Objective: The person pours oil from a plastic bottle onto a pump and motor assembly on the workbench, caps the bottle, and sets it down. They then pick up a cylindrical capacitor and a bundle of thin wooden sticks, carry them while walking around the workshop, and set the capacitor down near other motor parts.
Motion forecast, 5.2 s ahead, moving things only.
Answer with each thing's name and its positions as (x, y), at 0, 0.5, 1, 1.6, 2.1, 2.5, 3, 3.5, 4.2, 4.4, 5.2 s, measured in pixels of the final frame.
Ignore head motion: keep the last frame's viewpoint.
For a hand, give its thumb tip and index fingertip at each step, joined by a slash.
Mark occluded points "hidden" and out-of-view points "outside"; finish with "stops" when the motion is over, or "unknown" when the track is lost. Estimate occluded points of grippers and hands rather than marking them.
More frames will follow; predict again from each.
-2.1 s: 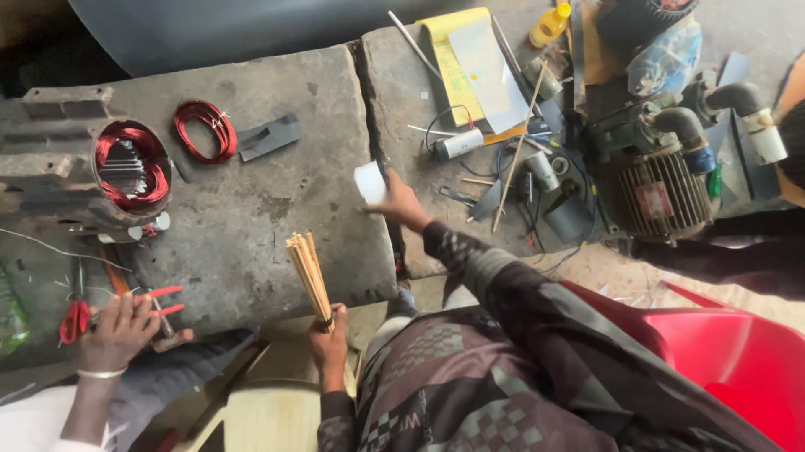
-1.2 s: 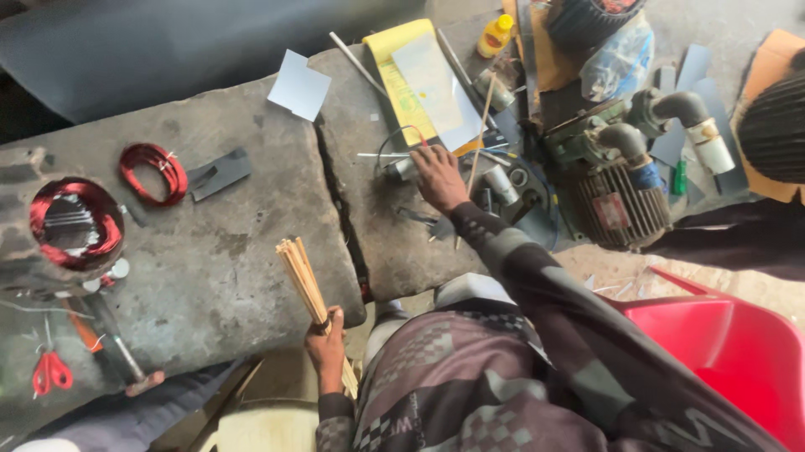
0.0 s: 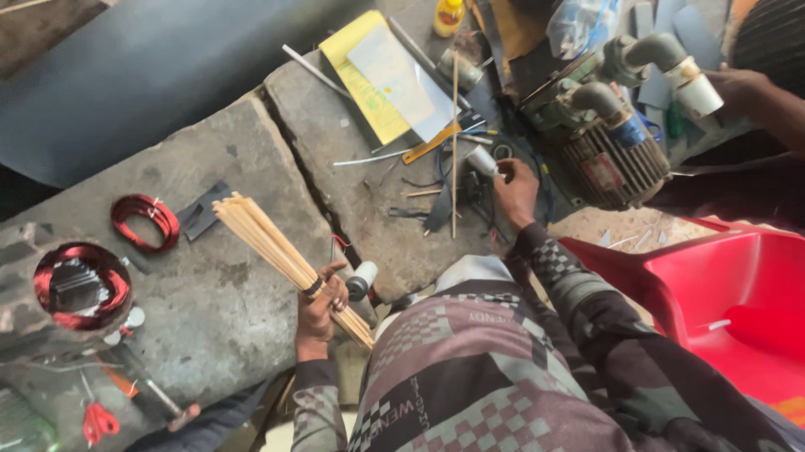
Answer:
bundle of thin wooden sticks: (299, 274) (224, 306) (214, 341) (232, 349) (215, 353) (224, 344) (214, 371) (242, 342) (169, 383) (185, 370) (257, 295)
white cylindrical capacitor with black cap and wires: (361, 280) (355, 286) (249, 280) (239, 288) (230, 288) (234, 278) (252, 300) (291, 289) (316, 320) (328, 315) (351, 330)
dark cylindrical capacitor: (474, 187) (473, 189) (494, 161) (492, 138) (546, 131) (464, 202) (430, 227) hidden hidden hidden hidden
left hand: (336, 277)/(343, 263) (260, 317)/(273, 298) (144, 355)/(136, 342) (135, 366)/(122, 359) (136, 369)/(131, 357) (156, 355)/(162, 342) (162, 374)/(164, 371) (187, 334)/(189, 318) (211, 358)/(194, 326) (236, 344)/(218, 311) (313, 281)/(317, 249)
right hand: (496, 175)/(496, 162) (472, 202)/(479, 173) (496, 171)/(503, 137) (524, 123)/(501, 115) (562, 128)/(549, 118) (458, 212)/(471, 195) (424, 238)/(429, 209) (322, 290)/(287, 237) (355, 319)/(338, 276) (366, 317)/(353, 272) (395, 352)/(391, 308)

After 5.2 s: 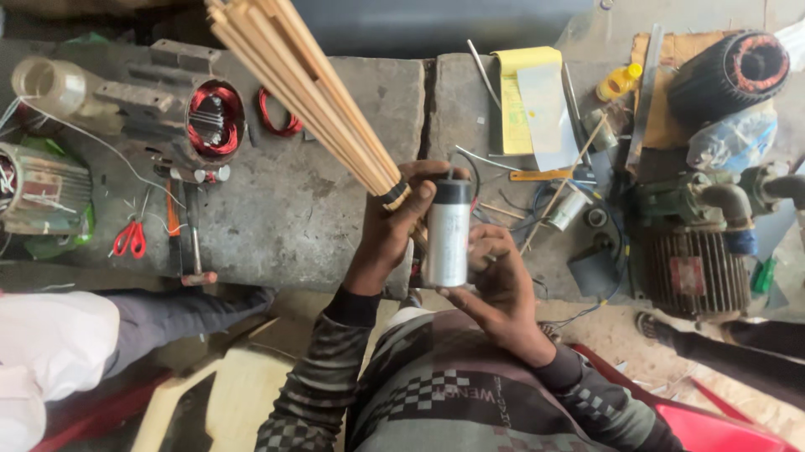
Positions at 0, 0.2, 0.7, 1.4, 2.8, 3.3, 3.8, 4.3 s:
bundle of thin wooden sticks: (377, 173) (393, 172) (411, 170) (426, 163) (428, 152) (432, 152) (435, 157) (441, 161)
white cylindrical capacitor with black cap and wires: (448, 234) (452, 239) (454, 246) (459, 239) (455, 226) (457, 229) (458, 235) (462, 241)
left hand: (429, 186)/(442, 169) (445, 187)/(459, 175) (454, 194)/(475, 185) (465, 187)/(484, 184) (464, 174)/(481, 178) (466, 176)/(482, 179) (469, 184)/(479, 186) (475, 190)/(491, 194)
right hand: (446, 292)/(469, 251) (447, 295)/(466, 257) (446, 300)/(464, 260) (451, 292)/(470, 252) (448, 278)/(463, 241) (452, 276)/(464, 242) (455, 281)/(467, 240) (460, 284)/(472, 246)

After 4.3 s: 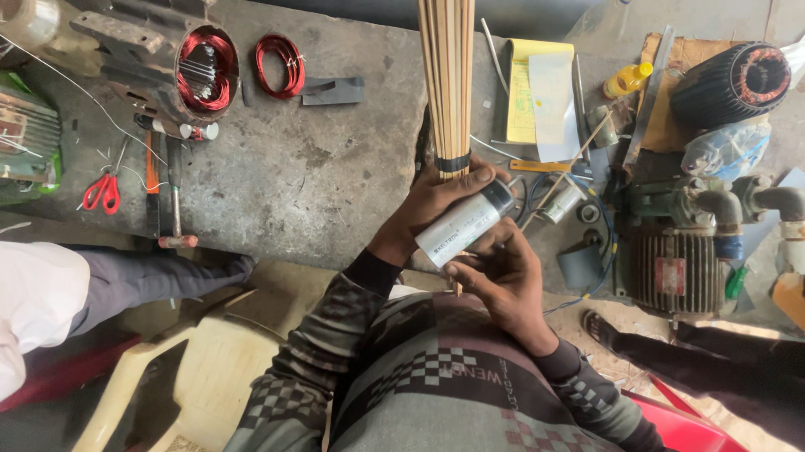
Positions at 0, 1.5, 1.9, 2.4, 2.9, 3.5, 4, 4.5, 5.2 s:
bundle of thin wooden sticks: (452, 138) (404, 137) (365, 151) (312, 137) (319, 161) (326, 156) (311, 196) (324, 186) (322, 192)
white cylindrical capacitor with black cap and wires: (464, 223) (418, 207) (383, 204) (334, 195) (318, 196) (330, 180) (318, 216) (328, 208) (325, 216)
green pump and motor assembly with pipe elbows: (679, 244) (679, 244) (679, 244) (679, 244) (679, 244) (679, 244) (691, 231) (675, 242) (677, 246)
left hand: (484, 171)/(498, 177) (427, 165)/(442, 175) (387, 166)/(403, 177) (334, 153)/(351, 161) (319, 153)/(345, 165) (307, 147)/(353, 165) (294, 184)/(337, 195) (310, 172)/(349, 184) (305, 180)/(341, 184)
right hand: (457, 266)/(473, 230) (407, 247)/(430, 234) (393, 266)/(405, 222) (390, 272)/(396, 238) (429, 255)/(432, 228) (589, 231)/(634, 202) (641, 210)/(659, 198) (612, 249)/(623, 225) (621, 237)/(648, 228)

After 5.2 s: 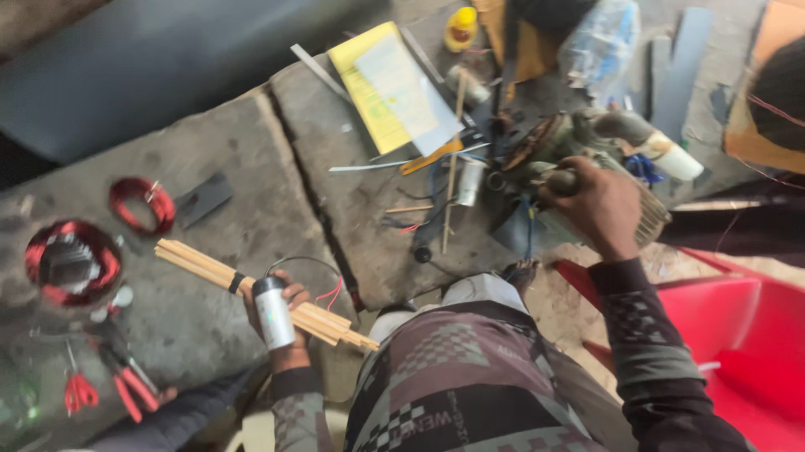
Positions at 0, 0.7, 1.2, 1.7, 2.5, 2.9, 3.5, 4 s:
bundle of thin wooden sticks: (258, 293) (236, 328) (203, 317) (199, 346) (276, 236) (294, 210) (283, 277) (287, 318)
white cylindrical capacitor with black cap and wires: (273, 311) (249, 341) (207, 334) (194, 362) (272, 239) (286, 208) (290, 284) (301, 321)
green pump and motor assembly with pipe elbows: (591, 182) (578, 186) hidden hidden (540, 198) (540, 198) hidden hidden
left hand: (236, 293)/(270, 274) (214, 326)/(248, 307) (172, 310)/(213, 302) (164, 333)/(207, 323) (267, 204)/(299, 229) (289, 174)/(310, 202) (283, 251)/(307, 261) (280, 294)/(308, 299)
right hand: (541, 192)/(563, 168) (550, 170)/(574, 150) unknown

